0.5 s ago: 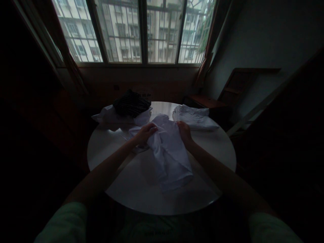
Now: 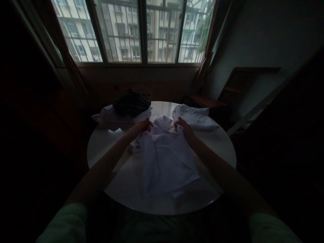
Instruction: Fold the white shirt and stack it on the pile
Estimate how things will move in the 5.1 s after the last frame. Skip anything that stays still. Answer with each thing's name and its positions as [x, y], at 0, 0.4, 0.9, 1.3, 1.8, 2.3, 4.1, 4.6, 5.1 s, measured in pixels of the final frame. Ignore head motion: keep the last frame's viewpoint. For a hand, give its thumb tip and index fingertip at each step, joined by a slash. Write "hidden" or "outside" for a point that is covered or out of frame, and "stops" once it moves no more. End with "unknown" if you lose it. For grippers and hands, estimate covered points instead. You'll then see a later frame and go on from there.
white shirt: [165, 155] [165, 159] [164, 155] [163, 152] [164, 160] [164, 160] [157, 141] [162, 128] [159, 148]
left hand: [150, 118]/[151, 128] [142, 130]/[138, 132] [138, 122]/[137, 124] [135, 115]/[135, 119] [135, 116]/[135, 121] unknown
right hand: [178, 117]/[174, 126] [165, 137]/[165, 136] [174, 124]/[173, 128] unknown

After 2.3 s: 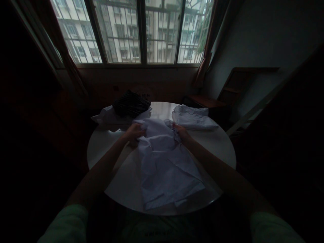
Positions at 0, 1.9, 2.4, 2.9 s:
white shirt: [165, 161] [157, 141] [162, 128] [159, 149]

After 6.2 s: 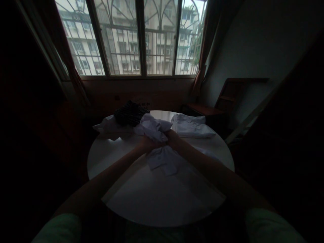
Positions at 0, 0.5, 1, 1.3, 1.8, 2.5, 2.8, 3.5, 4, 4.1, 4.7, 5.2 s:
white shirt: [157, 136] [141, 122] [131, 113] [129, 115] [126, 119] stops
white shirt: [191, 125] [191, 125] [192, 125] [191, 127] [172, 141] [170, 144] [160, 147] [159, 151] [157, 156] stops
right hand: [158, 127]/[157, 127] [172, 123]/[170, 122] [178, 134]/[181, 128] [183, 128]/[183, 128] [159, 136]/[160, 139] [184, 127]/[186, 127] [177, 129]/[177, 128] [162, 144]/[161, 141] [161, 146]/[157, 146] [163, 142]/[160, 142] [152, 147]/[156, 147] [156, 145]/[158, 147]

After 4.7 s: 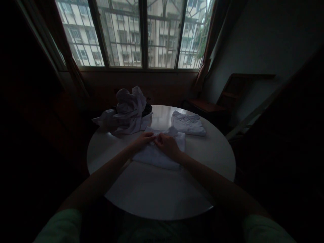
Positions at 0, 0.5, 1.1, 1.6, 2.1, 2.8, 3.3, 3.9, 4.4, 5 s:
right hand: [154, 141]/[158, 141] [158, 139]/[160, 141] [157, 138]/[158, 143] [159, 134]/[160, 141] stops

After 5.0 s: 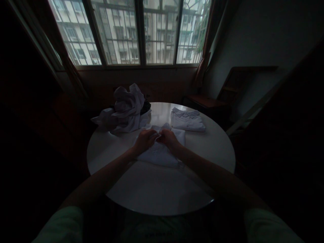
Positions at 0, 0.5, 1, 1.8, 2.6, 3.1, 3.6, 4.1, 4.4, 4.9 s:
white shirt: [160, 147] [160, 147] [160, 147] [161, 139] [162, 144] [163, 143] [162, 138] [162, 141] stops
left hand: [158, 136]/[158, 136] [156, 137]/[157, 138] [156, 137]/[156, 138] [148, 128]/[150, 123] [160, 152]/[158, 151] [160, 142]/[158, 143] [160, 133]/[158, 135] [160, 139]/[161, 140] stops
right hand: [159, 132]/[161, 133] [159, 132]/[161, 134] [159, 131]/[161, 133] [171, 121]/[172, 125] [165, 123]/[168, 127] [167, 123]/[169, 125] [155, 137]/[161, 139] [160, 142]/[161, 144] [160, 142]/[161, 146] [160, 140]/[163, 143]

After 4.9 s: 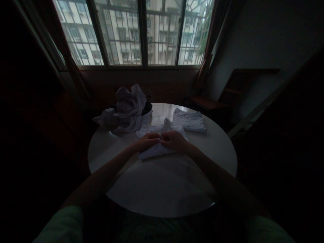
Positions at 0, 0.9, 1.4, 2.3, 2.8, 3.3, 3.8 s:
left hand: [159, 141]/[162, 141] [161, 139]/[162, 142] [161, 140]/[162, 141] [159, 148]/[161, 146] [159, 146]/[160, 145] [158, 145]/[158, 145] [162, 145]/[161, 144]
right hand: [162, 141]/[165, 144] [162, 137]/[165, 142] [163, 138]/[167, 140] [162, 147]/[159, 143] [161, 146]/[157, 144] [161, 147]/[158, 146] [162, 139]/[164, 140]

